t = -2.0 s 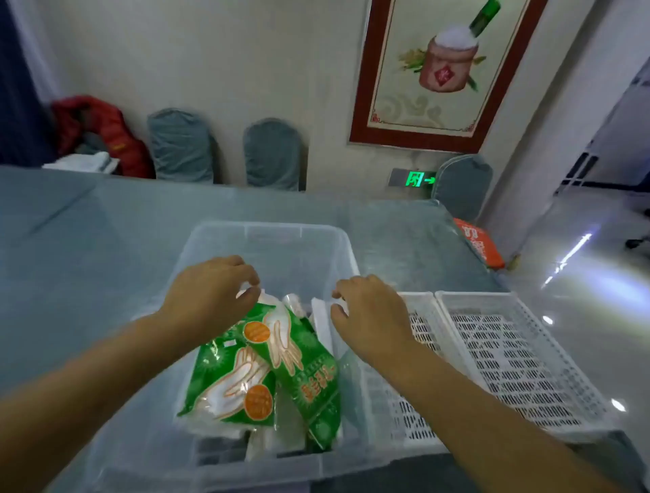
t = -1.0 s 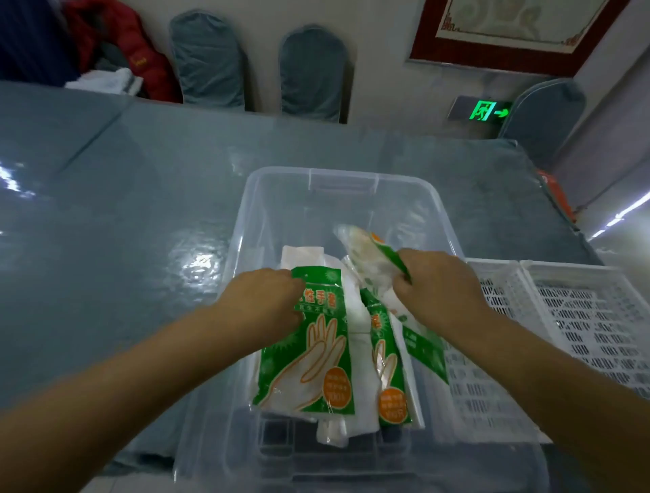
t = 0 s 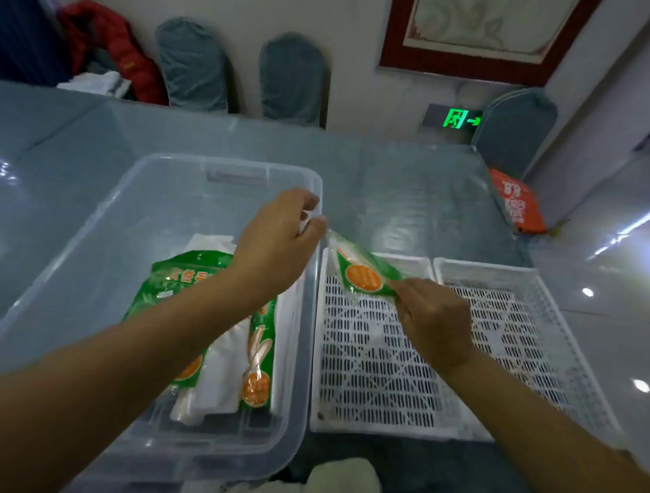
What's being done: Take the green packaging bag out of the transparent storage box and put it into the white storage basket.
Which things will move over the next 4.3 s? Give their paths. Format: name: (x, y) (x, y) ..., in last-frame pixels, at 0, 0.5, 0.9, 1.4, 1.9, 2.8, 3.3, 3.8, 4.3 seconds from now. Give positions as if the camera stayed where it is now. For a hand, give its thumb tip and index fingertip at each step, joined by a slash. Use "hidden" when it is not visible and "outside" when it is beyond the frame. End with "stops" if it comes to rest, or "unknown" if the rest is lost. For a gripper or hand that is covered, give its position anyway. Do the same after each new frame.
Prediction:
green disposable glove packet: (374, 276) (379, 368) (379, 375) (394, 401) stops
green disposable glove packet: (178, 295) (178, 295) (178, 295) (185, 315) (254, 245) (389, 360) (388, 374) (385, 370) (387, 363)
left hand: (320, 210)/(318, 199) (300, 232)/(303, 227) (243, 265)/(240, 255) (176, 322)/(139, 301) (192, 244)/(199, 231) (369, 313)/(366, 313) (363, 357)/(361, 340) (365, 347)/(362, 326) (387, 259)/(383, 243)
right hand: (395, 288)/(391, 282) (373, 407)/(368, 394) (354, 398)/(337, 353) (350, 314)/(343, 306) (296, 241)/(306, 189) (412, 336)/(417, 332) (406, 346)/(407, 337) (394, 356)/(384, 324) (396, 320)/(388, 304)

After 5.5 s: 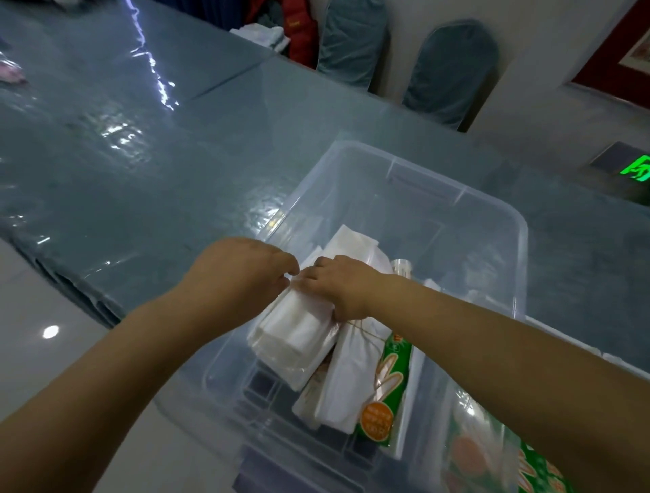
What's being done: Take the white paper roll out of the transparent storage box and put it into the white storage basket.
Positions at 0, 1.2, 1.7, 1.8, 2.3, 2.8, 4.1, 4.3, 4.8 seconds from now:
rolled white bundle with rubber band: (315, 295) (425, 238) (538, 222) (545, 230) outside outside outside outside outside
folded white bundle with rubber band: (355, 356) (355, 356) (364, 347) (367, 349) (501, 242) outside outside outside outside
left hand: (294, 270)/(305, 261) (417, 198)/(412, 200) (385, 313)/(364, 291) (387, 317)/(372, 300) (479, 221)/(468, 220) outside outside outside outside
right hand: (330, 315)/(290, 278) (409, 256)/(418, 230) (514, 234)/(532, 226) (520, 239)/(538, 231) outside outside outside outside outside

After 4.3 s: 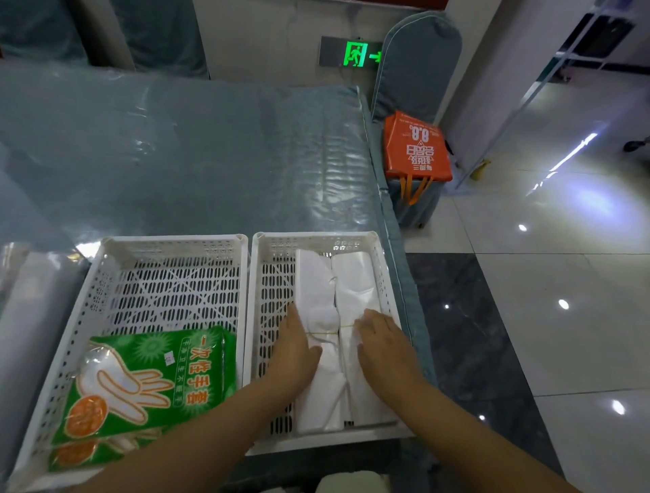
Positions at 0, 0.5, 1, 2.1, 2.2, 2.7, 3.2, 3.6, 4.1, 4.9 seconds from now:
folded white bundle with rubber band: (320, 337) (312, 341) (315, 326) stops
left hand: (319, 346)/(300, 304) (306, 331)/(313, 307) outside outside outside outside outside outside outside outside
right hand: (365, 342)/(357, 320) (338, 321)/(329, 306) (6, 268)/(8, 263) outside outside outside outside outside outside outside

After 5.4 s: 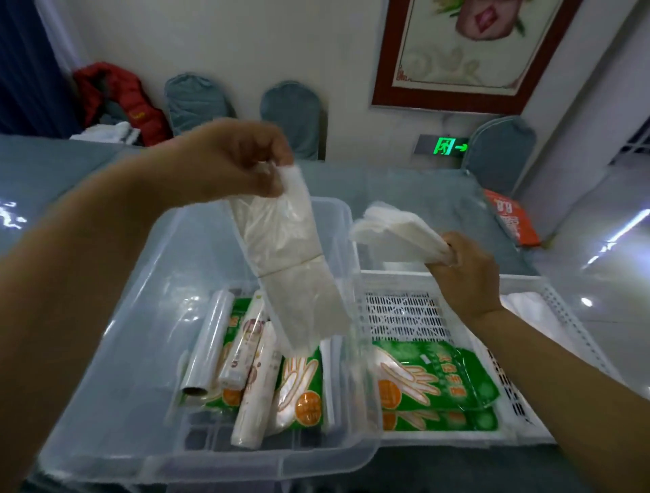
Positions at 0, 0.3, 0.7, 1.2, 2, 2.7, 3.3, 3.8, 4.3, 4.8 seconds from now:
folded white bundle with rubber band: (513, 320) (513, 320) (513, 320) (513, 320) (513, 320) (513, 320) (543, 339) (561, 346) (560, 348) (566, 332)
translucent white plastic bag bundle: (404, 236) (536, 251) (619, 288) (601, 279) (536, 357) (524, 369) (521, 365) (514, 367) (529, 357) (541, 364)
thin clear plastic bag bundle: (289, 262) (501, 282) (605, 333) (571, 354) (586, 305) stops
left hand: (279, 196)/(289, 175) (461, 226)/(476, 214) (543, 298)/(557, 291) (524, 371)/(522, 327) (508, 349)/(504, 326) (515, 385)/(534, 370) (516, 375)/(535, 365) (517, 374)/(525, 370) (527, 354)/(543, 361) (532, 369)/(566, 356)
right hand: (428, 257)/(437, 252) (546, 280)/(565, 281) (635, 311)/outside (602, 300)/(627, 301) (527, 353)/(534, 354) (539, 355)/(541, 352) (546, 347)/(552, 342) (559, 351)/(571, 348) (556, 352)/(571, 347) (564, 348)/(554, 344)

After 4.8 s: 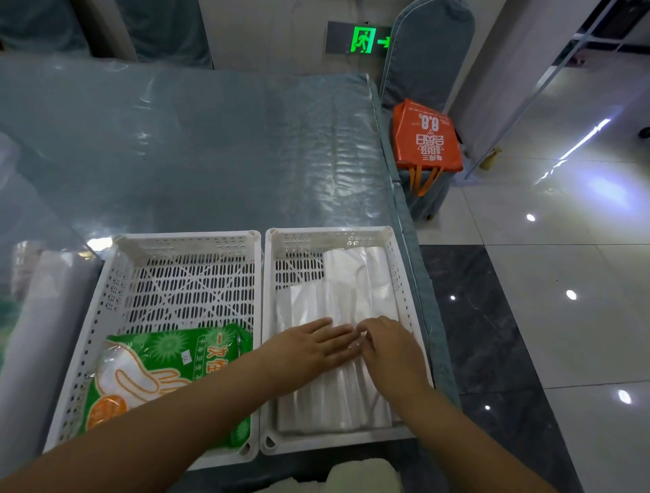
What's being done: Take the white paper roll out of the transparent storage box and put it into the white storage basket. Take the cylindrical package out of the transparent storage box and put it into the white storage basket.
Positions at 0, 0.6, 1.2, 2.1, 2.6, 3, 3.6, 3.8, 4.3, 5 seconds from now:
folded white bundle with rubber band: (361, 315) (363, 322) (342, 363) hidden hidden hidden hidden hidden hidden hidden
printed cylindrical package: hidden hidden outside outside outside outside outside outside (129, 190) (192, 226)
printed cylindrical package: hidden hidden outside outside outside outside outside outside outside (74, 172)
left hand: (321, 359)/(361, 342) (316, 354)/(360, 340) (117, 307)/(151, 280) outside outside outside outside outside outside (87, 173)/(58, 171)
right hand: (362, 332)/(355, 326) (370, 339)/(370, 325) (217, 274)/(226, 279) outside outside outside outside outside (159, 186)/(178, 182) (193, 182)/(211, 165)

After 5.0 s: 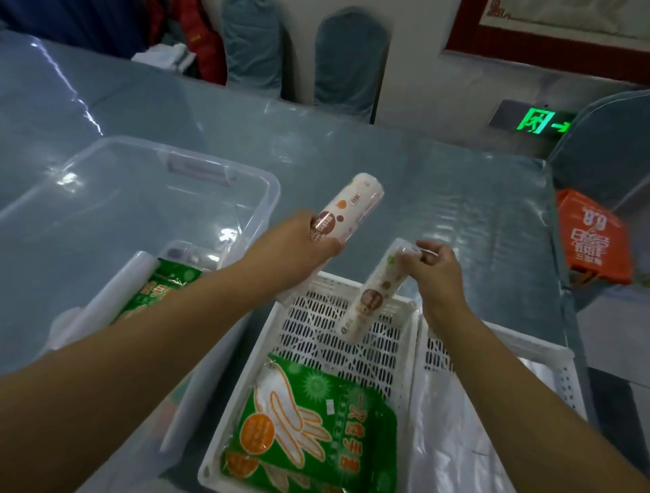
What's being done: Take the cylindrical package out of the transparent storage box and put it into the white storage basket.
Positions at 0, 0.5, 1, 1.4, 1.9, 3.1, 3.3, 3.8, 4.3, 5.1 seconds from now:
printed cylindrical package: (378, 290) (360, 300) (351, 314) (350, 305) (346, 301) hidden hidden hidden hidden (306, 322)
printed cylindrical package: (330, 232) (334, 288) (340, 337) (340, 331) (340, 325) hidden hidden hidden hidden (327, 328)
plain cling film roll: (107, 302) (107, 302) (107, 302) (107, 302) (107, 302) (107, 302) (107, 302) (109, 306) (60, 233) (321, 350)
left hand: (345, 239)/(325, 231) (339, 313)/(327, 284) (335, 349)/(339, 321) (334, 341)/(346, 310) (336, 337)/(337, 317) (13, 255)/(45, 241) outside outside outside/(38, 223) (249, 292)/(262, 261)
right hand: (398, 254)/(415, 241) (380, 297)/(387, 293) (393, 333)/(407, 320) (391, 324)/(408, 320) (363, 336)/(374, 309) (113, 244)/(111, 237) (69, 265)/(70, 257) (103, 304)/(92, 294) (87, 240)/(74, 201) (317, 377)/(326, 338)

